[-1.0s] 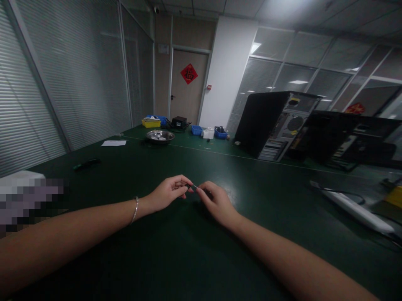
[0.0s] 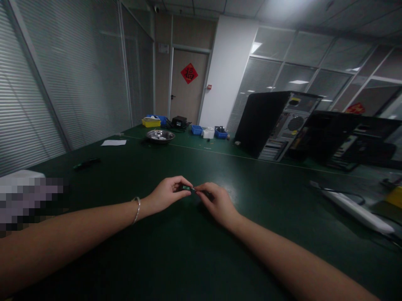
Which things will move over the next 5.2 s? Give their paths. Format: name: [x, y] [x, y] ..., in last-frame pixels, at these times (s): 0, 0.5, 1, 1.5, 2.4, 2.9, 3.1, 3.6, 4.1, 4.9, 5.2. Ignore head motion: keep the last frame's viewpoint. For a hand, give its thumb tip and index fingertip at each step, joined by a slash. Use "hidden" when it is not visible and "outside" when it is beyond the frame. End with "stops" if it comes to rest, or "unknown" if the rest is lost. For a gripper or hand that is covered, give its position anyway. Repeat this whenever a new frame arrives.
small screwdriver: [202, 192] [203, 193] [203, 192] [203, 192] [203, 192] [202, 192] [203, 192] [202, 192] [196, 207] hidden hidden
small green circuit board: [187, 188] [187, 189] [187, 189] [191, 188] [188, 188] [187, 187] [188, 185] [185, 278] stops
right hand: [199, 194]/[194, 191] [199, 195]/[193, 192] [199, 194]/[193, 192] [199, 193]/[193, 191] [200, 194]/[195, 193] [199, 194]/[194, 193] [199, 193]/[194, 194] [198, 193]/[194, 192] [189, 215]/[184, 212] outside outside

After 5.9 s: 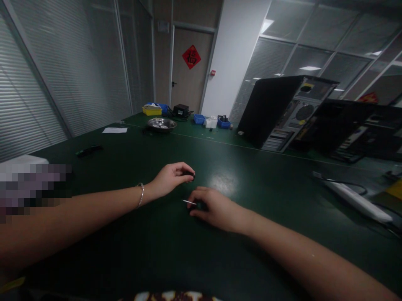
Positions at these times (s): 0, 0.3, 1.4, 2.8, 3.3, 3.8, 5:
small screwdriver: [197, 205] [203, 186] [207, 188] [206, 180] [217, 180] [215, 183] [212, 177]
small black plastic housing: [190, 175] [187, 173] [192, 170] [192, 165] [200, 171] [201, 175] [198, 171]
small green circuit board: [193, 258] [193, 258] [195, 187] hidden [206, 172] [206, 177] [199, 173]
left hand: [194, 179]/[195, 173] [193, 179]/[195, 172] [195, 177]/[198, 167] [192, 171]/[195, 159] [203, 177]/[206, 168] [203, 182]/[209, 170] [198, 174]/[204, 166]
right hand: [194, 215]/[188, 209] [202, 192]/[194, 187] [200, 202]/[196, 189] [200, 188]/[197, 179] [210, 182]/[206, 164] [208, 184]/[206, 167] [205, 182]/[204, 175]

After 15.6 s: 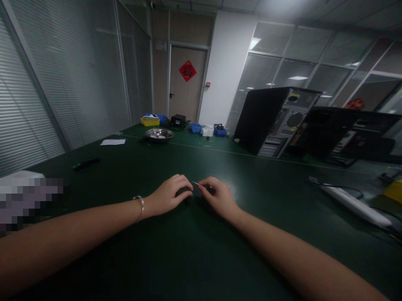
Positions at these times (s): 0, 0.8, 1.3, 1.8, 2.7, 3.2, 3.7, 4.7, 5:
small screwdriver: [204, 186] [201, 192] [201, 192] [204, 190] [208, 192] [205, 197] [203, 198] [205, 192] [207, 188]
small black plastic housing: [187, 196] [188, 184] [187, 185] [184, 179] [190, 187] [188, 192] [189, 191] stops
small green circuit board: hidden [190, 184] [189, 185] [191, 185] [195, 186] [191, 192] [192, 193] [192, 191] [191, 188]
left hand: [191, 194]/[194, 192] [189, 191]/[193, 181] [188, 192]/[194, 180] [184, 185]/[192, 176] [189, 188]/[190, 181] [190, 189]/[196, 182] [190, 189]/[195, 179] [192, 196]/[197, 186] [191, 192]/[197, 183]
right hand: [201, 188]/[197, 188] [200, 197]/[193, 186] [200, 196]/[193, 193] [198, 195]/[199, 192] [200, 193]/[198, 178] [198, 197]/[194, 183] [197, 199]/[191, 184] [200, 192]/[194, 183] [198, 190]/[198, 181]

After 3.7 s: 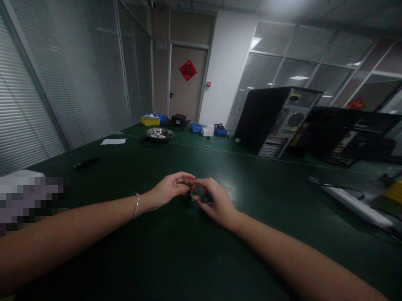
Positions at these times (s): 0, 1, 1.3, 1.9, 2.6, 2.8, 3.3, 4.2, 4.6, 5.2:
small screwdriver: [204, 198] [206, 192] [208, 189] [205, 186] [205, 187] stops
small black plastic housing: [190, 191] [190, 190] [190, 189] [190, 183] [188, 185] [187, 184] [191, 183] [191, 181] [191, 181] [188, 185]
small green circuit board: [192, 193] [192, 192] [192, 188] [191, 183] [189, 185] [188, 184] [188, 184] [189, 182] [189, 184] [188, 186]
left hand: [191, 190]/[195, 180] [192, 196]/[198, 186] [192, 192]/[197, 183] [188, 182]/[194, 180] [189, 190]/[196, 183] [189, 190]/[196, 183] [190, 187]/[195, 180] [188, 188]/[193, 181] [187, 184]/[194, 178] [188, 187]/[192, 184]
right hand: [198, 199]/[192, 185] [200, 192]/[195, 183] [199, 190]/[198, 181] [202, 187]/[196, 185] [202, 189]/[195, 186] [201, 190]/[195, 187] [201, 189]/[194, 186] [202, 188]/[195, 185] [202, 188]/[195, 185] [201, 191]/[194, 188]

